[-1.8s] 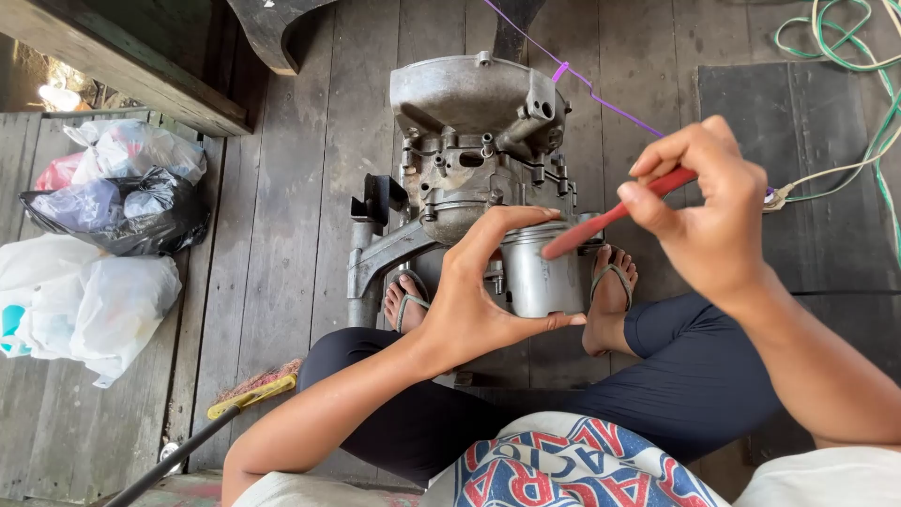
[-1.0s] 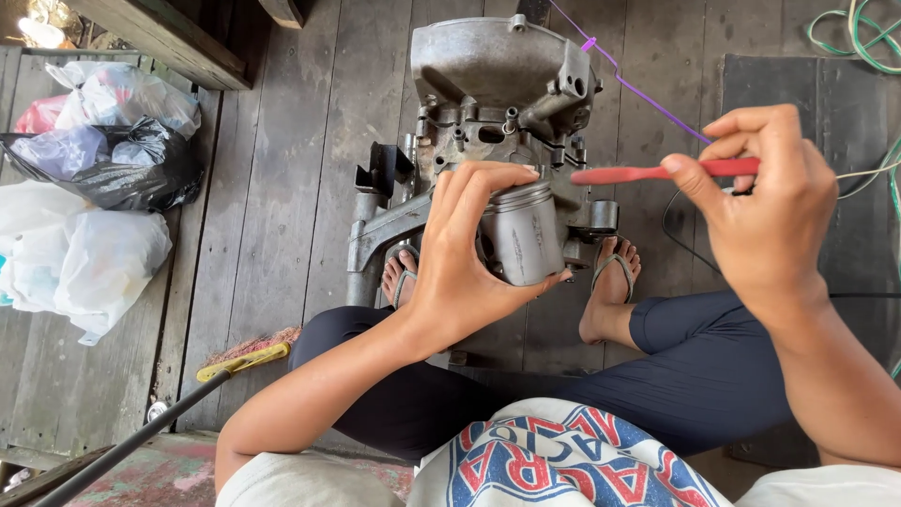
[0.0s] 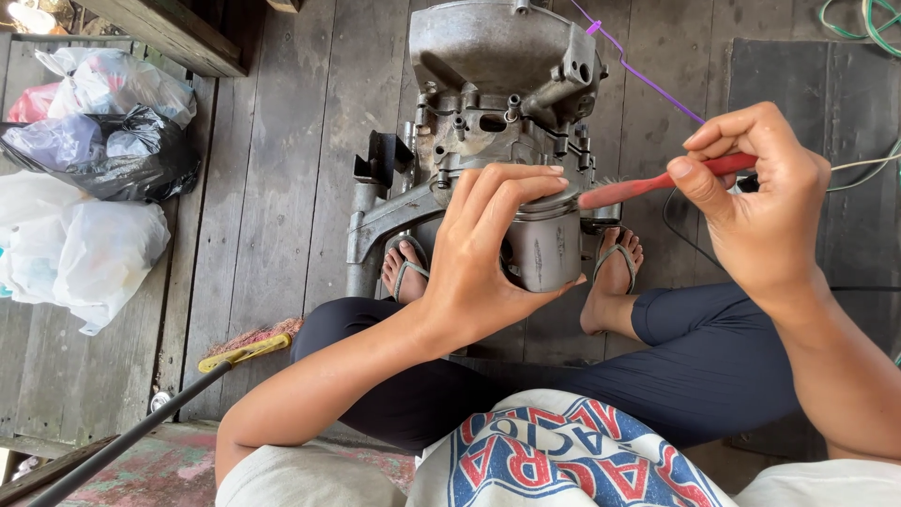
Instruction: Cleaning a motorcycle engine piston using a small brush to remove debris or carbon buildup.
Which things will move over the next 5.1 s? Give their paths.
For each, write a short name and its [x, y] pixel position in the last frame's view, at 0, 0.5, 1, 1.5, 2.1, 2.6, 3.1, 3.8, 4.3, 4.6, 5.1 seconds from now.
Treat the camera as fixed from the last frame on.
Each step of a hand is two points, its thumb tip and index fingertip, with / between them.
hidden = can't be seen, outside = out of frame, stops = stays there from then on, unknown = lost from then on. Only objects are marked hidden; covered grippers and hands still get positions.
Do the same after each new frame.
silver metal piston: [543, 244] [558, 228] [545, 250] [557, 254] [557, 259] [555, 260] [558, 263] [557, 270] [561, 274] [566, 275] [576, 269]
small red brush: [664, 180] [671, 169] [668, 185] [675, 194] [654, 201] [665, 198] [675, 190] [676, 189] [684, 192] [683, 199] [669, 203]
left hand: [570, 272]/[560, 186] [582, 290]/[550, 167] [585, 308]/[571, 186] [611, 308]/[585, 189] [605, 295]/[581, 197] [604, 303]/[579, 200] [612, 307]/[579, 199] [602, 332]/[572, 202] [603, 335]/[576, 203] [608, 336]/[584, 203] [622, 322]/[599, 201]
right hand: [662, 161]/[698, 145] [688, 146]/[724, 133] [672, 165]/[685, 157] [689, 166]/[701, 165] [655, 179]/[677, 172] [663, 178]/[686, 172] [673, 169]/[696, 163] [674, 168]/[692, 164] [693, 178]/[704, 174] [692, 175]/[698, 172] [679, 178]/[683, 176]

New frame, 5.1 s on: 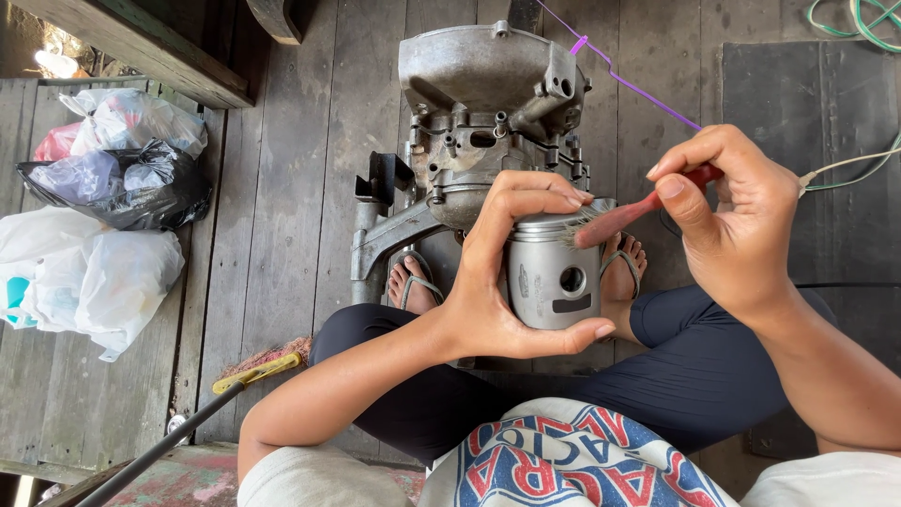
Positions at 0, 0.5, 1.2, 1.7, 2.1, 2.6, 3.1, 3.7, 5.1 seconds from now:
silver metal piston: [555, 270] [542, 259] [552, 267] [551, 254] [562, 267] [555, 271] [529, 239] [522, 227] [527, 233]
small red brush: [648, 206] [625, 256] [655, 192] [636, 262] [636, 240] [654, 204] [645, 207] [668, 195] [646, 220]
left hand: [603, 319]/[571, 205] [592, 302]/[554, 194] [604, 323]/[558, 199] [582, 354]/[561, 180] [607, 343]/[576, 200] [605, 338]/[569, 207] [584, 267]/[532, 171] [572, 252]/[524, 164] [572, 254]/[534, 168]
right hand: [653, 181]/[660, 179] [630, 233]/[645, 220] [673, 158]/[656, 175] [652, 226]/[622, 221] [649, 207]/[650, 169] [670, 180]/[682, 146] [645, 183]/[704, 139] [677, 168]/[756, 136] [660, 207]/[710, 194]

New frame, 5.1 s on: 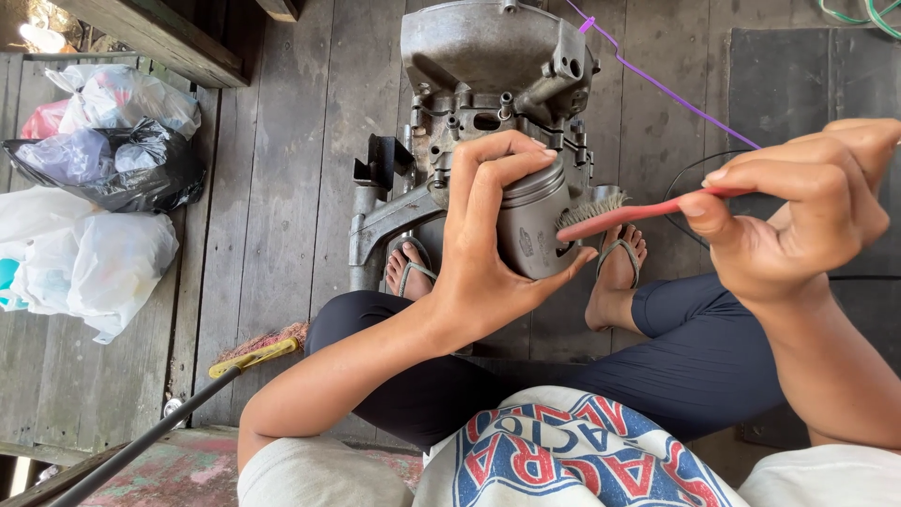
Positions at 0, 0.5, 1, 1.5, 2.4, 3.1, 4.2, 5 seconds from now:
silver metal piston: [538, 221] [550, 240] [562, 262] [580, 261] [569, 219] [574, 220] [576, 225] [578, 235]
small red brush: [662, 208] [673, 207] [677, 199] [673, 199] [641, 164] [634, 175] [627, 233] [635, 227]
left hand: [583, 244]/[549, 152] [613, 281]/[553, 168] [626, 327]/[567, 187] [638, 333]/[592, 188] [622, 284]/[573, 146] [626, 280]/[578, 145] [619, 292]/[579, 148] [628, 308]/[582, 157]
right hand: [678, 196]/[730, 182] [677, 186]/[711, 148] [693, 169]/[705, 149] [694, 147]/[680, 142] [649, 120]/[633, 132] [645, 124]/[647, 128] [634, 188]/[641, 184] [649, 173]/[650, 167]

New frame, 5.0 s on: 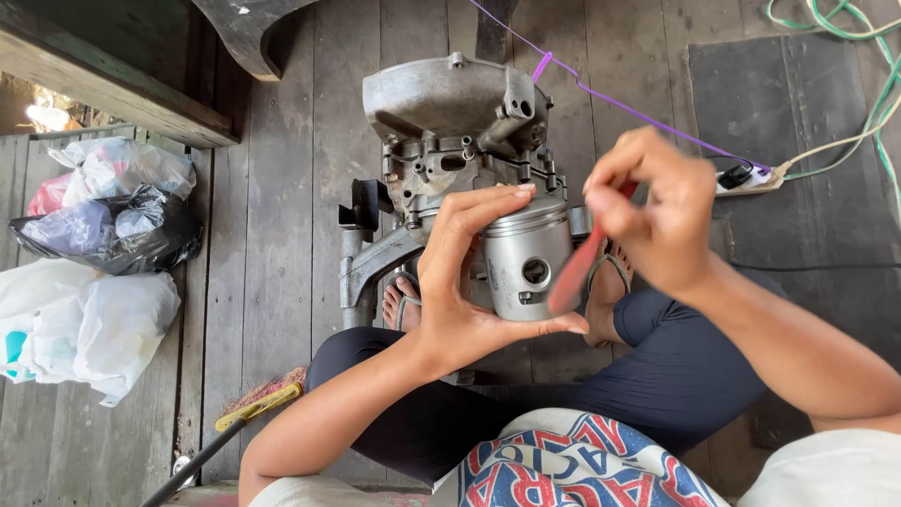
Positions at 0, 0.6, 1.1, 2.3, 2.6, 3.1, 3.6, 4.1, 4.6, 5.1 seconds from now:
small red brush: [591, 246] [589, 207] [561, 253] [579, 255] [581, 183] [585, 255] [582, 212] [588, 212] [589, 248] [594, 198]
left hand: [586, 324]/[521, 193] [578, 310]/[520, 186] [574, 293]/[516, 187] [569, 303]/[519, 189] [574, 302]/[516, 188] [565, 302]/[523, 192] [572, 299]/[517, 187] [578, 313]/[523, 191] [569, 306]/[520, 194] [574, 305]/[518, 189]
right hand: [596, 197]/[596, 191] [594, 166]/[599, 169] [558, 218]/[564, 211] [573, 208]/[573, 162] [580, 151]/[600, 104] [579, 213]/[595, 158] [583, 176]/[590, 136] [586, 176]/[586, 155] [584, 208]/[589, 184] [593, 163]/[598, 147]

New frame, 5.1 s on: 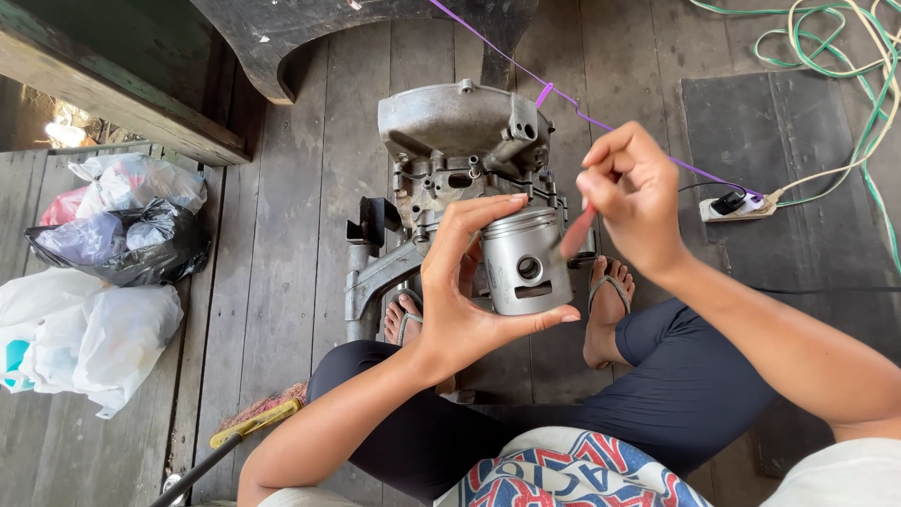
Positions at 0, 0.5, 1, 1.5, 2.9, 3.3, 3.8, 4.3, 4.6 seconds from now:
silver metal piston: [525, 262] [525, 264] [527, 265] [528, 263] [526, 263] [527, 265] [523, 253] [523, 232] [516, 255]
small red brush: [588, 214] [583, 209] [579, 247] [582, 244] [586, 216] [587, 225] [580, 267] [565, 272] [554, 315]
left hand: [570, 312]/[517, 201] [572, 317]/[518, 204] [571, 320]/[519, 204] [574, 317]/[524, 203] [571, 311]/[521, 204] [574, 313]/[522, 205] [563, 289]/[522, 201] [541, 289]/[530, 230] [530, 303]/[522, 240]
right hand: [587, 181]/[592, 166] [583, 176]/[583, 165] [573, 210]/[568, 198] [583, 205]/[585, 188] [586, 180]/[591, 169] [585, 187]/[590, 177] [563, 246]/[543, 266] [541, 244]/[540, 254] [532, 302]/[541, 273]

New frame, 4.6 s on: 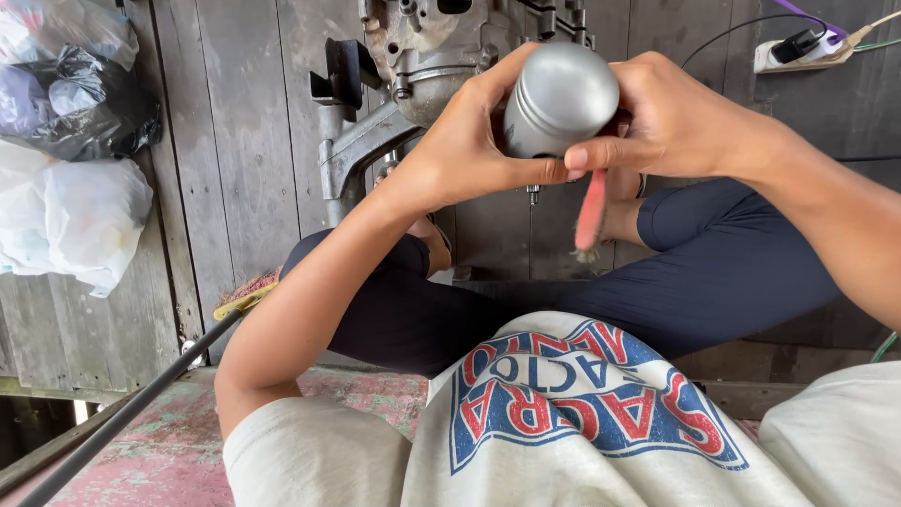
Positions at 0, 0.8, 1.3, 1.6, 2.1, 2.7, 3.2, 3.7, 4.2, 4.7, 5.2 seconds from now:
silver metal piston: [559, 101] [555, 181] [558, 161] [554, 144] [553, 143] [560, 138] [564, 143] [564, 134] stops
small red brush: [595, 190] [679, 128] [665, 132] [609, 184] [669, 99] [676, 89] [630, 141] [603, 167] [642, 124] [698, 63] [731, 20]
left hand: [572, 175]/[576, 76] [602, 188]/[578, 110] [598, 177]/[599, 92] [596, 169]/[592, 73] [596, 151]/[588, 71] [592, 154]/[596, 63] [612, 159]/[600, 71] [610, 163]/[604, 64] [599, 151]/[594, 63] [586, 161]/[603, 65] [580, 156]/[594, 69]
right hand: [570, 172]/[586, 131] [673, 129]/[689, 102] [687, 112]/[741, 65] [629, 152]/[675, 120] [684, 72]/outside [699, 63]/outside [643, 112]/[732, 9] [607, 143]/[682, 61] [638, 105]/outside [700, 36]/outside outside

